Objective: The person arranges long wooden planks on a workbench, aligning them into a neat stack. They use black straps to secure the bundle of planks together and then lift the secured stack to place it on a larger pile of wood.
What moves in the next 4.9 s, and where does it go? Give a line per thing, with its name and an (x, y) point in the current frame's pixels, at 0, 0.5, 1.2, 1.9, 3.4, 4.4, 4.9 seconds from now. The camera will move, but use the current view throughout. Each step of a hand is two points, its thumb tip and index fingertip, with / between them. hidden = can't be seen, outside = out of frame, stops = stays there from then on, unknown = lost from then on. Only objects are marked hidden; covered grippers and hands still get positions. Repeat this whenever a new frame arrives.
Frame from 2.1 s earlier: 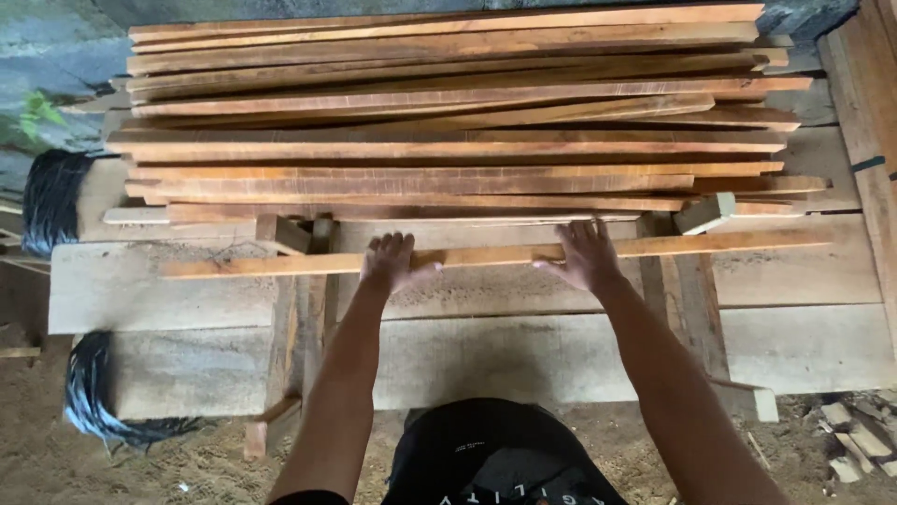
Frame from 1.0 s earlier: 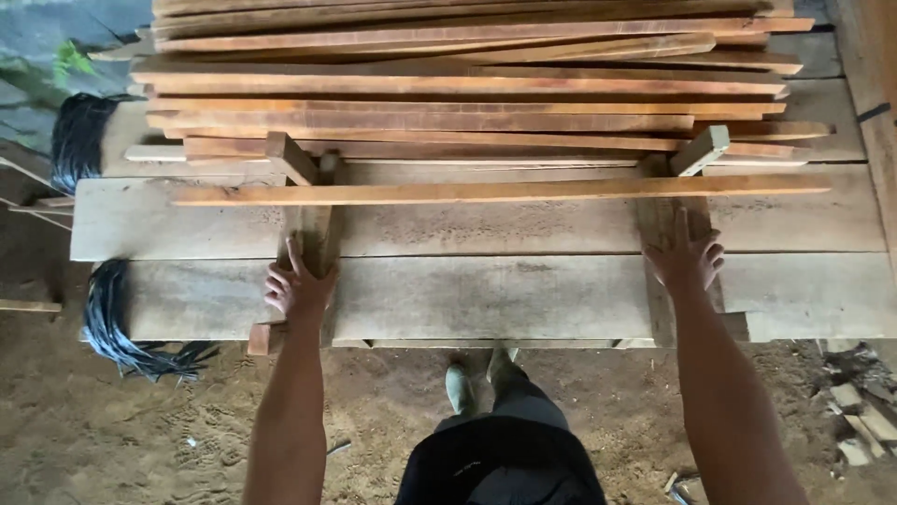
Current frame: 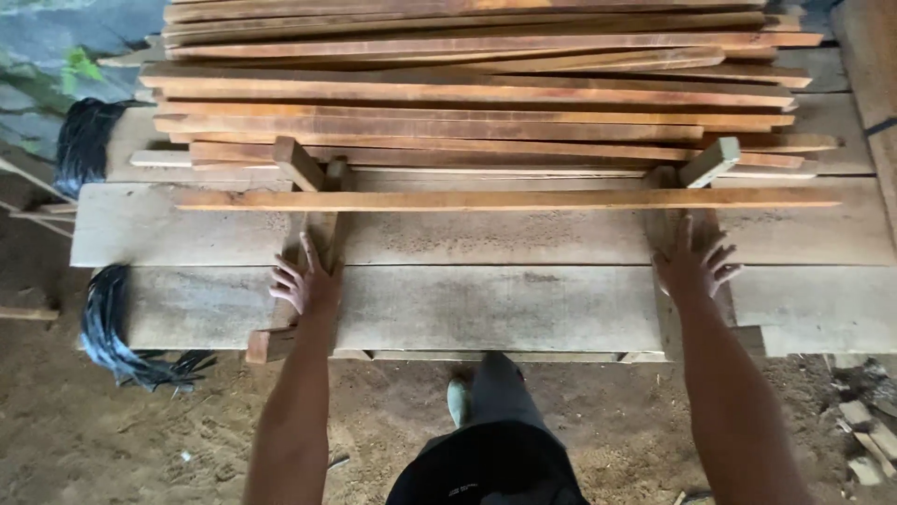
saw-marked brown wooden plank: (469, 87) (469, 87) (469, 87) (469, 87) (468, 78) (500, 72) (490, 112)
left hand: (343, 260)/(300, 233) (341, 252)/(312, 218) (342, 244)/(313, 214) (414, 201)/(412, 182) (392, 115)/(377, 80) (352, 94)/(341, 80) (351, 155)/(325, 118)
right hand: (652, 251)/(692, 213) (651, 246)/(689, 209) (648, 250)/(686, 217) (601, 216)/(630, 184) (608, 120)/(622, 85) (667, 100)/(677, 80) (643, 125)/(661, 106)

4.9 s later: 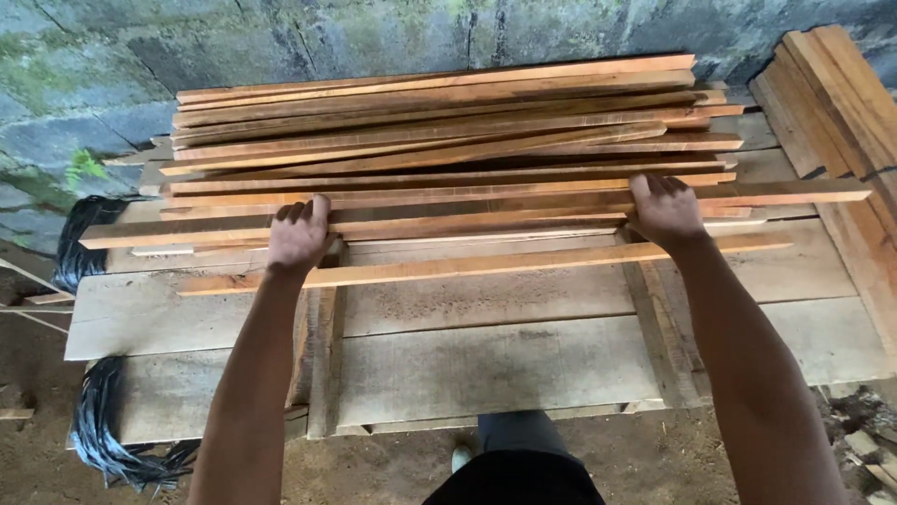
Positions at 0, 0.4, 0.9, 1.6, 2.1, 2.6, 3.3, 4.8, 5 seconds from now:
saw-marked brown wooden plank: (479, 213) (479, 231) (488, 260) (480, 270) (477, 271) (482, 269) (484, 273) (481, 315) (487, 314)
left hand: (344, 234)/(319, 201) (356, 253)/(336, 222) (375, 271)/(365, 250) (400, 285)/(379, 262) (386, 280)/(371, 259) (392, 281)/(376, 261) (394, 287)/(377, 262) (397, 326)/(376, 311) (398, 318)/(379, 303)
right hand: (622, 206)/(637, 189) (608, 242)/(623, 206) (605, 268)/(612, 246) (575, 280)/(589, 266) (582, 274)/(592, 259) (576, 273)/(586, 245) (575, 285)/(589, 263) (554, 308)/(583, 297) (557, 304)/(585, 302)

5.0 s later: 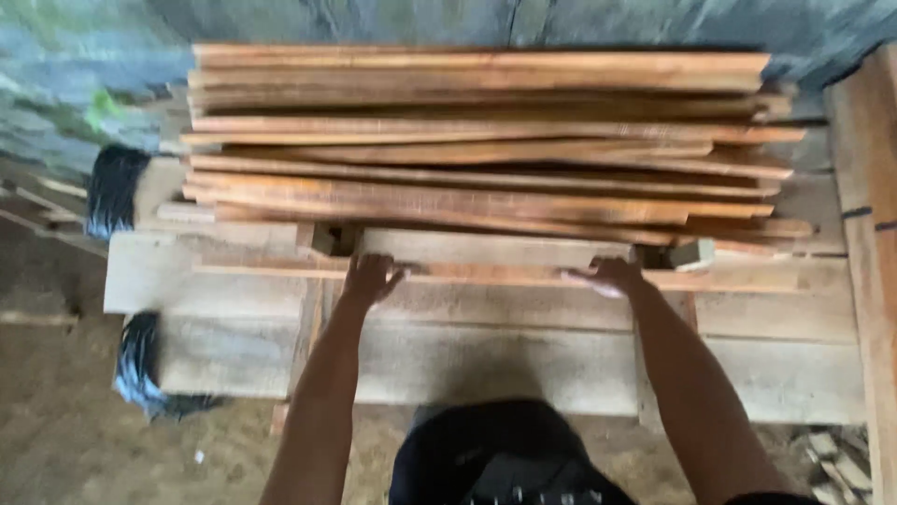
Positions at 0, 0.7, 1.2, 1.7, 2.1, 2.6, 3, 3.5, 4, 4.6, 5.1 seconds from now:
saw-marked brown wooden plank: (493, 274) (496, 260) (500, 226) (507, 230) (503, 256) (504, 264) stops
long golden-orange wooden plank: (479, 196) (479, 196) (479, 196) (479, 196) (479, 196) (479, 196) (479, 196) (476, 172) (485, 175) (487, 194) (508, 217)
left hand: (407, 272)/(389, 256) (412, 257)/(391, 241) (419, 227)/(392, 211) (423, 230)/(395, 210) (417, 258)/(390, 248) (427, 260)/(412, 252) (407, 205)/(404, 184) (403, 206)/(400, 182) (403, 209)/(392, 189) (397, 219)/(396, 210) (428, 245)/(406, 221)
right hand: (564, 270)/(593, 269) (569, 264)/(608, 265) (578, 231)/(618, 216) (582, 237)/(616, 228) (576, 266)/(599, 253) (568, 259)/(581, 258) (569, 206)/(577, 192) (558, 203)/(564, 181) (565, 203)/(578, 178) (576, 210)/(575, 191) (577, 242)/(595, 216)

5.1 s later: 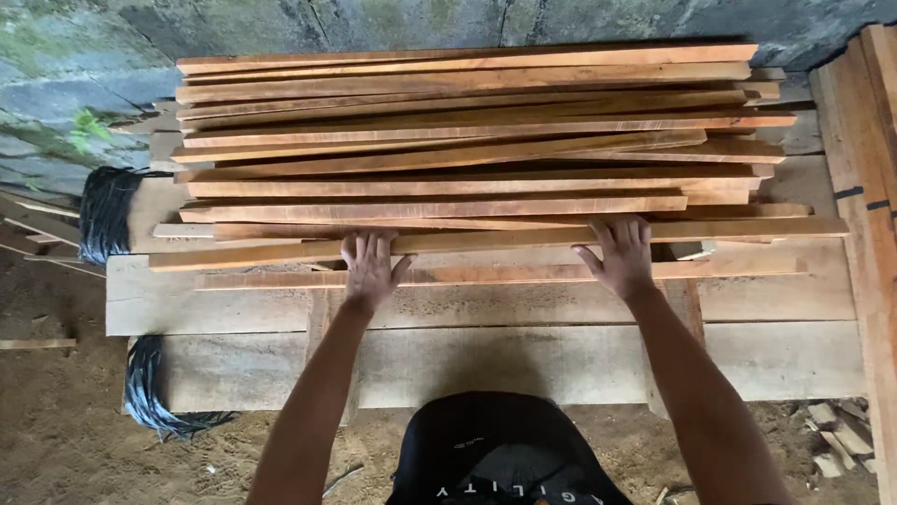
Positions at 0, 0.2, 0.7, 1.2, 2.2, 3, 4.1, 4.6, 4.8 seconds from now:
saw-marked brown wooden plank: (493, 275) (493, 275) hidden hidden hidden hidden hidden hidden (488, 348)
long golden-orange wooden plank: (498, 241) (507, 259) (507, 288) (506, 300) (505, 304) (496, 308) (505, 310) (487, 325) (485, 332)
left hand: (414, 256)/(389, 231) (413, 271)/(393, 246) (412, 298)/(394, 273) (415, 303)/(405, 285) (409, 308)/(408, 281) (455, 308)/(450, 290) (416, 315)/(411, 297) (404, 316)/(406, 297) (405, 310)/(400, 291)
right hand: (573, 248)/(591, 219) (582, 265)/(600, 236) (580, 286)/(596, 259) (572, 293)/(576, 270) (578, 298)/(576, 275) (508, 307)/(506, 284) (556, 313)/(562, 294) (555, 316)/(564, 296) (552, 311)/(565, 285)

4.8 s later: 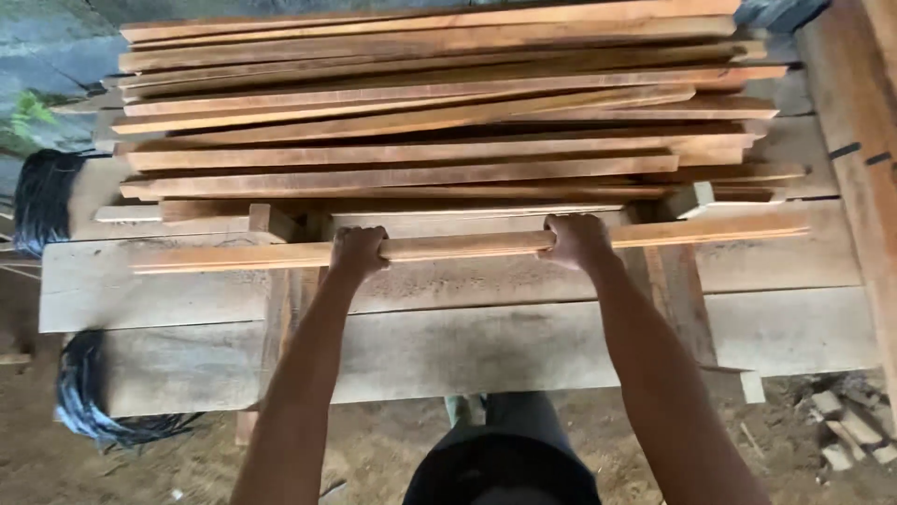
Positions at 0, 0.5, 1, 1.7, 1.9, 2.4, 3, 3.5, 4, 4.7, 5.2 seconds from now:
saw-marked brown wooden plank: (474, 250) (461, 277) stops
long golden-orange wooden plank: (471, 244) (483, 235) (480, 239) (485, 228) (487, 246) (475, 270) (474, 266) (469, 257) (478, 251) (483, 226) (483, 226)
left hand: (392, 262)/(387, 244) (346, 270)/(351, 232) (348, 273)/(346, 237) (352, 238)/(351, 214) (355, 260)/(350, 237) (361, 272)/(356, 257) (355, 273)/(352, 264) (359, 274)/(351, 259) (369, 265)/(355, 251) (372, 249)/(354, 241) (367, 187)/(350, 186)
right hand: (539, 256)/(551, 232) (542, 255)/(561, 203) (528, 247)/(542, 214) (544, 239)/(546, 215) (553, 255)/(558, 229) (538, 270)/(550, 252) (545, 268)/(543, 255) (542, 261)/(537, 247) (531, 256)/(542, 244) (529, 224)/(550, 235) (550, 164)/(556, 167)

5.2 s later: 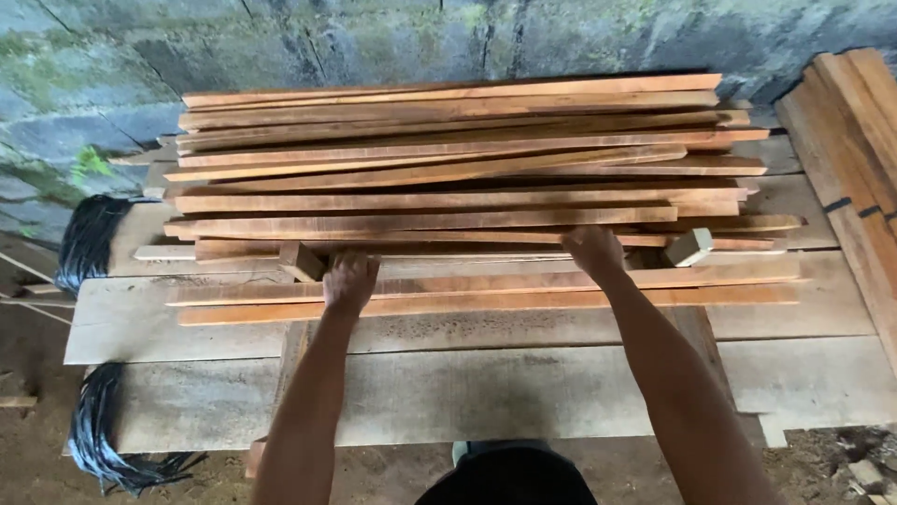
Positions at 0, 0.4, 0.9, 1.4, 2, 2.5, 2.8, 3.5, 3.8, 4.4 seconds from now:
wooden plank with reddish end: (446, 171) (446, 171) (459, 181) (465, 182) (451, 216) (463, 251) (466, 264) (470, 297) (479, 287) (471, 296)
left hand: (378, 259)/(362, 258) (372, 205)/(358, 190) (358, 191)/(360, 169) (355, 197)/(343, 170) (358, 227)/(342, 191) (367, 267)/(339, 241) (364, 284)/(335, 261) (373, 316)/(353, 298) (374, 308)/(357, 284) (365, 308)/(354, 289)
right hand: (558, 240)/(565, 243) (563, 204)/(572, 187) (552, 182)/(565, 148) (564, 184)/(566, 172) (584, 220)/(597, 188) (599, 258)/(604, 226) (598, 273)/(608, 248) (574, 307)/(583, 282) (571, 295)/(579, 273) (573, 300)/(581, 273)

